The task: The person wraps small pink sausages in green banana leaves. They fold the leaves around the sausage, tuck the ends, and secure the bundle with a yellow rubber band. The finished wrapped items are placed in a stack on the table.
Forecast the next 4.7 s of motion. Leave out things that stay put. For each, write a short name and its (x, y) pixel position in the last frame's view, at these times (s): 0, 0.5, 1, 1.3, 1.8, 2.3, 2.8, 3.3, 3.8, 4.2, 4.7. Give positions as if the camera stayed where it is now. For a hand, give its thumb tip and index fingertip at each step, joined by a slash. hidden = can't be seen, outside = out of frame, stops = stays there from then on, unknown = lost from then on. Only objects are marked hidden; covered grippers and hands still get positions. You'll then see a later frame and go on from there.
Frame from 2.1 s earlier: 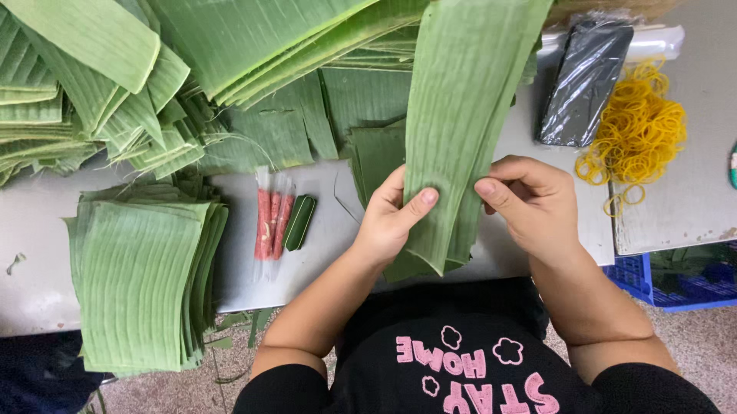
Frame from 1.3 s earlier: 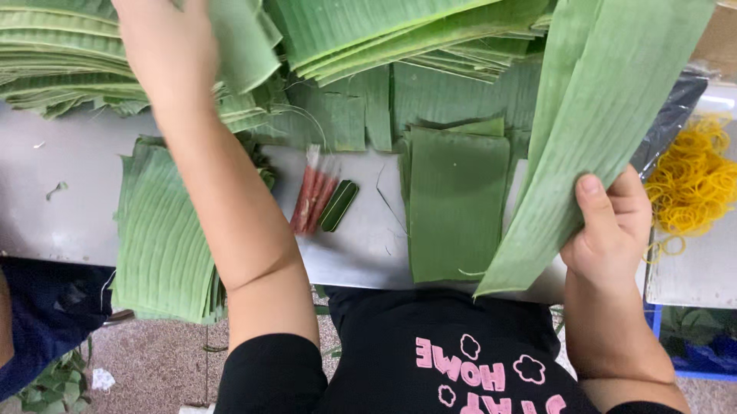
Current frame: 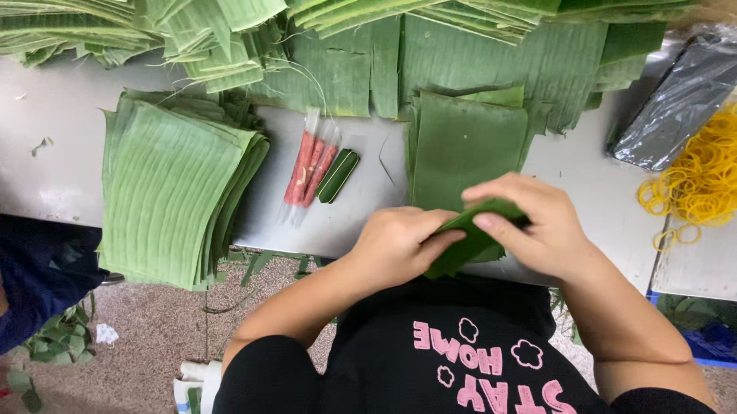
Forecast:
long banana leaf strips: (474, 232) (461, 179) (466, 178) (466, 178) (467, 176) (467, 161) (450, 197) (449, 200) (454, 188) (441, 189) (442, 188)
pink sausage in plastic: (301, 167) (301, 151) (464, 200) (465, 199) hidden hidden hidden hidden hidden hidden hidden
left hand: (457, 238)/(455, 221) (308, 159)/(294, 159) (419, 196)/(428, 197) (436, 202)/(429, 203) (461, 189)/(458, 177) (453, 182)/(459, 163) (440, 269)/(443, 245) (436, 252)/(447, 230) (450, 191)/(444, 172) (406, 240)/(401, 204) (416, 286)/(425, 253)
right hand: (488, 216)/(487, 200) (443, 233)/(434, 199) (497, 202)/(491, 213) (484, 204)/(496, 207) (477, 201)/(477, 183) (490, 192)/(475, 169) (472, 231)/(462, 205) (476, 263)/(464, 205) (468, 221)/(467, 192) stops

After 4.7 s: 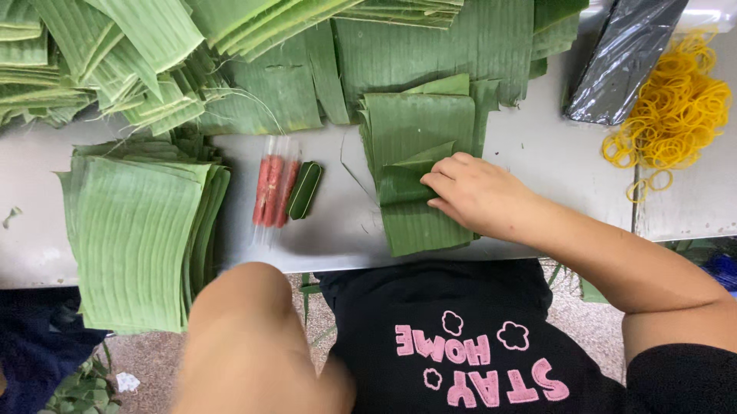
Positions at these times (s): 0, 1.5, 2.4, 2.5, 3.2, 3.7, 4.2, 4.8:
long banana leaf strips: (408, 182) (415, 150) hidden hidden hidden hidden hidden hidden
banana leaf wrapper: (419, 129) (416, 131) (423, 164) (431, 169) (436, 198) (463, 228) (454, 223) (479, 215)
left hand: (369, 287)/(366, 254) (408, 159)/(403, 138) (435, 180)/(435, 151) (437, 190)/(434, 148) (442, 232)/(442, 141) (429, 228)/(472, 181) (441, 224)/(464, 170) (460, 227)/(479, 186)
right hand: (433, 206)/(426, 181) (433, 158)/(424, 134) (450, 207)/(445, 155) (448, 224)/(432, 177) (448, 220)/(433, 171) (448, 232)/(442, 221) (441, 232)/(443, 198) (490, 191)/(480, 185)

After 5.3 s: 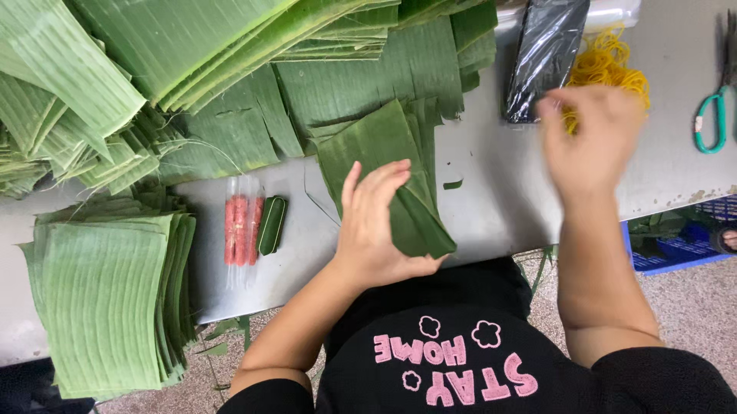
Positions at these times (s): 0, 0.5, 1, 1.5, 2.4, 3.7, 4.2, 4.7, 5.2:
banana leaf wrapper: (419, 219) (415, 220) (388, 218) (372, 202) (374, 202) (278, 196) (275, 197) stops
yellow rubber band: hidden hidden (412, 174) (366, 207) (368, 215) hidden hidden hidden hidden
pale banana leaf strip: hidden hidden hidden hidden hidden hidden (124, 160) (140, 193) (430, 85)
left hand: (442, 252)/(406, 176) (438, 265)/(408, 169) (384, 264)/(399, 168) (377, 255)/(370, 160) (407, 250)/(349, 157) (296, 214)/(274, 184) (138, 180)/(140, 146) (135, 217)/(126, 185) (361, 224)/(374, 200)
right hand: (539, 119)/(544, 115) (575, 106)/(574, 98) (433, 180)/(428, 186) (392, 252)/(404, 247) (395, 238)/(373, 202) unknown

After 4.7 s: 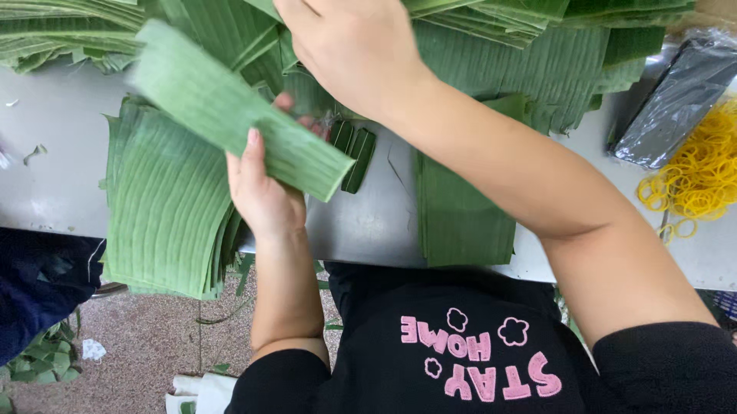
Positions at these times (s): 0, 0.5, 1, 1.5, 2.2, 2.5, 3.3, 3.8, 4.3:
pale banana leaf strip: (242, 113) (577, 96) (467, 211) (469, 241) (468, 138) (469, 135) (472, 135) (475, 134) (467, 137)
green banana leaf strip: hidden (501, 173) (470, 194) (470, 241) (453, 174) (453, 170) (461, 166) stops
pink sausage in plastic: (300, 169) (300, 169) (300, 169) (300, 169) (295, 140) (401, 196) (461, 200) (473, 200) hidden
left hand: (246, 133)/(242, 100) (450, 211)/(471, 192) (452, 219)/(475, 194) (468, 240)/(468, 226) (303, 151)/(282, 137) (400, 206)/(399, 195) (438, 193)/(422, 201) (459, 226)/(463, 200) (450, 208)/(453, 193)

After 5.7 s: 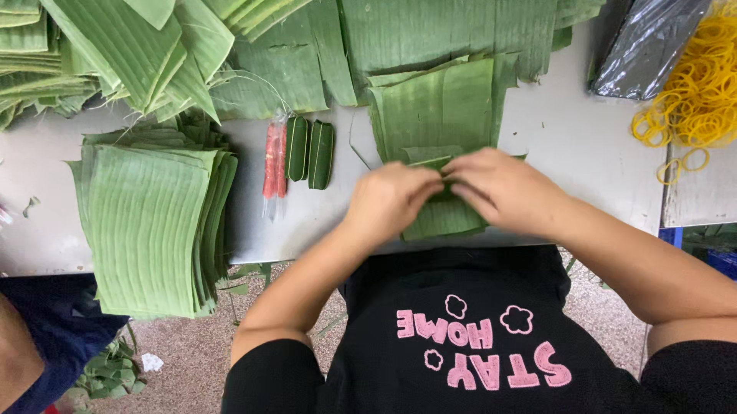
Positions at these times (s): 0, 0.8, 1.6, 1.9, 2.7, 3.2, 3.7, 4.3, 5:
banana leaf wrapper: (438, 121) (436, 121) (429, 101) (419, 101) (447, 150) (453, 165) (459, 170) (463, 221) (467, 208)
left hand: (436, 193)/(435, 182) (431, 169)/(424, 154) (418, 144)/(416, 126) (416, 131)/(410, 94) (445, 151)/(463, 107) (441, 147)/(461, 114) (453, 214)/(441, 120) (435, 225)/(482, 169) (459, 249)/(463, 164)
right hand: (454, 203)/(450, 177) (449, 176)/(446, 158) (445, 140)/(431, 115) (438, 128)/(425, 92) (461, 158)/(468, 96) (454, 203)/(451, 132) (466, 209)/(457, 140) (450, 230)/(438, 211) (484, 174)/(471, 159)

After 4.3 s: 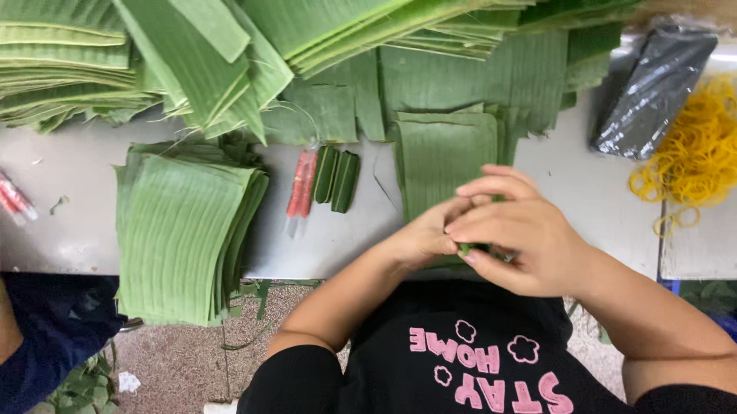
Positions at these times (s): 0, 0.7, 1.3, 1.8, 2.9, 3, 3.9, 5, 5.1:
banana leaf wrapper: (478, 247) (480, 236) (501, 238) (470, 221) (466, 217) (471, 234) (445, 183) (447, 225) (440, 240)
yellow rubber band: hidden hidden hidden hidden hidden hidden (429, 192) (469, 240) (462, 248)
left hand: (452, 249)/(494, 202) (471, 274)/(480, 196) (495, 258)/(496, 198) (476, 268)/(467, 177) (465, 268)/(482, 175) (466, 280)/(475, 182) (437, 207)/(451, 158) (453, 275)/(457, 178) (437, 286)/(454, 188)
right hand: (467, 254)/(458, 236) (497, 207)/(485, 192) (515, 199)/(492, 198) (727, 161)/(735, 154) (489, 204)/(486, 196) (488, 197)/(483, 196) (446, 231)/(452, 220) (475, 208)/(448, 191) (473, 201)/(449, 202)

